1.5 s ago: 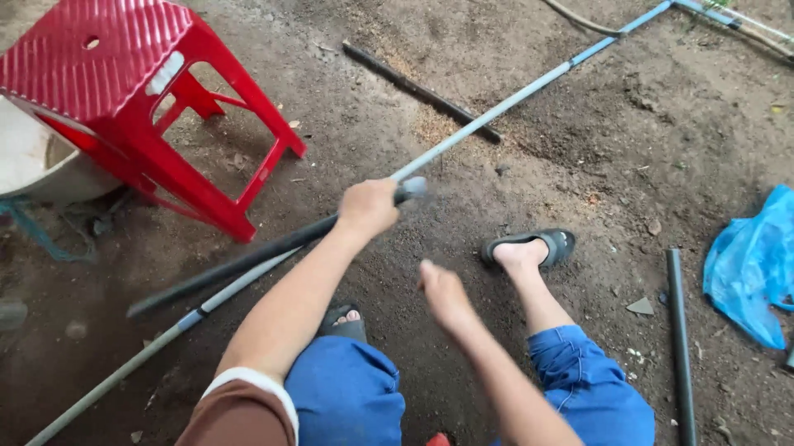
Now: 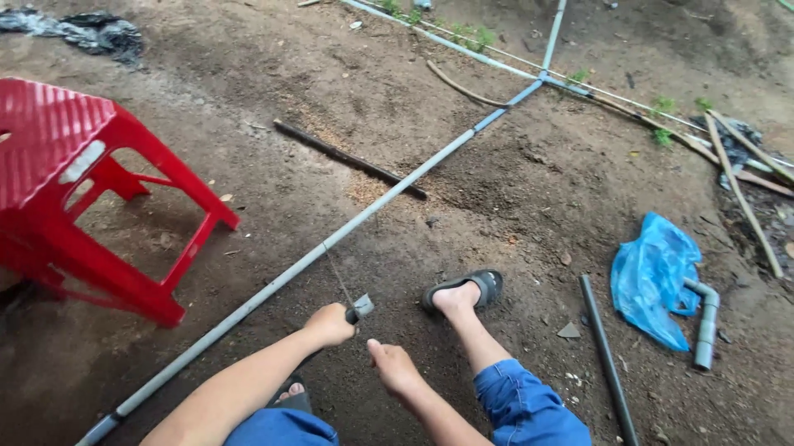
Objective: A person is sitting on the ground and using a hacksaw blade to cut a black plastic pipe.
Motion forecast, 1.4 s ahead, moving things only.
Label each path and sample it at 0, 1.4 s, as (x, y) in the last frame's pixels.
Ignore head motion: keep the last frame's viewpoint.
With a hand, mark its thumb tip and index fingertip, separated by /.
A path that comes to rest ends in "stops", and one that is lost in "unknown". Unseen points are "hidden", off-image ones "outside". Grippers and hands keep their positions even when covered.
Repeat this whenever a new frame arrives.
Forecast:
right hand: (374, 343)/(374, 371) (366, 368)/(376, 360)

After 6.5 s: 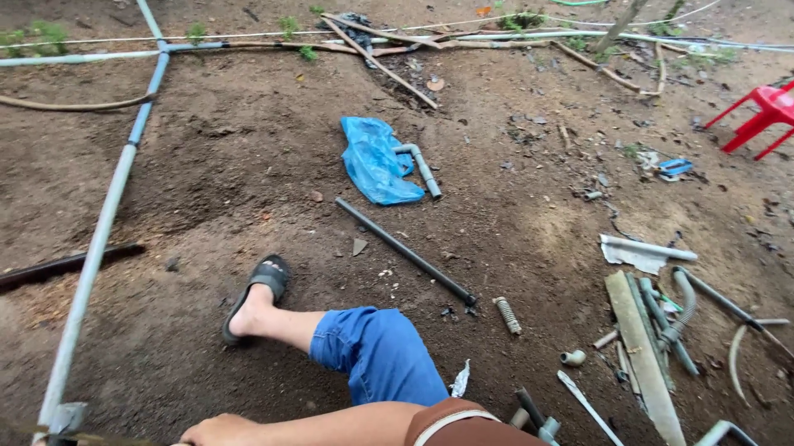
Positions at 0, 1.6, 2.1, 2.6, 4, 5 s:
black plastic pipe with grey end: (62, 429) hidden hidden (105, 409) outside (61, 426)
thin hacksaw blade: (81, 437) (97, 426) hidden hidden hidden hidden
right hand: outside (172, 442)/outside outside (160, 441)/outside (173, 443)/outside outside

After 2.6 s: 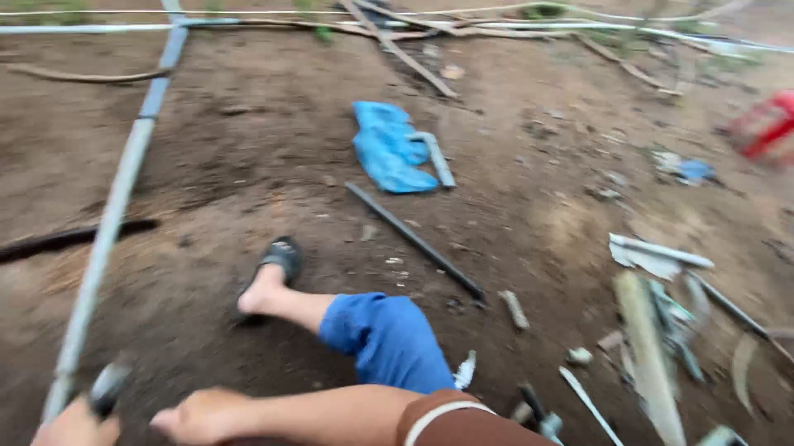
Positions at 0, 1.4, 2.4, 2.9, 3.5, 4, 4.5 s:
black plastic pipe with grey end: (104, 394) outside (60, 408) (62, 422) (81, 405) outside outside
thin hacksaw blade: hidden hidden hidden (83, 425) (68, 401) stops
left hand: (169, 431)/(158, 420) (57, 436)/(63, 429) (58, 439)/(51, 434) outside/(63, 440) (67, 443)/(71, 436) (33, 433)/(31, 429) (37, 432)/(29, 428)
right hand: (157, 428)/(172, 435) (170, 429)/outside (174, 435)/outside (173, 442)/outside (152, 430)/outside (163, 443)/outside (161, 437)/outside

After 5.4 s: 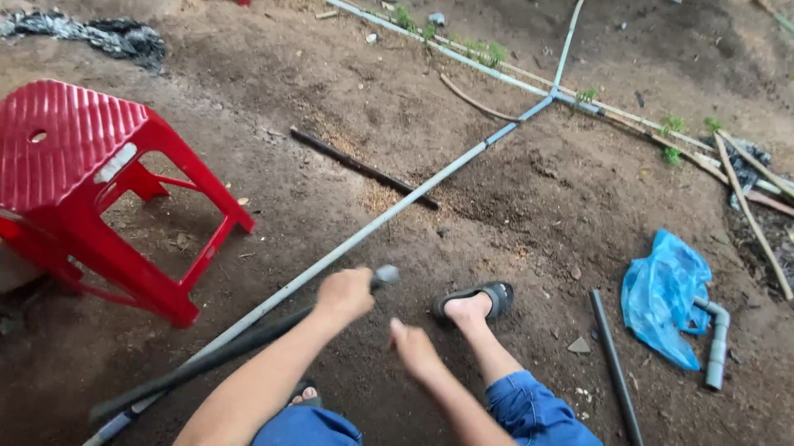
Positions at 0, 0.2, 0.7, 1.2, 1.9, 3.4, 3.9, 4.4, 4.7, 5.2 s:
black plastic pipe with grey end: (242, 346) (248, 336) (251, 340) (253, 318) (240, 333) (240, 337) (247, 340) (265, 308) (262, 339) (251, 330)
left hand: (357, 291)/(357, 287) (359, 276)/(353, 280) (360, 288)/(362, 285) (356, 276)/(359, 275) (349, 279)/(353, 277) (349, 289)/(352, 287) (355, 278)/(354, 272) (362, 267)/(364, 264) (367, 286)/(367, 283) (356, 290)/(359, 287)
right hand: (394, 331)/(392, 357) (392, 333)/(390, 361) (397, 322)/(394, 349) (393, 324)/(391, 352) (391, 330)/(390, 359) (388, 328)/(387, 358) (394, 319)/(391, 344) (400, 304)/(396, 330) (406, 320)/(400, 350) (401, 334)/(397, 364)

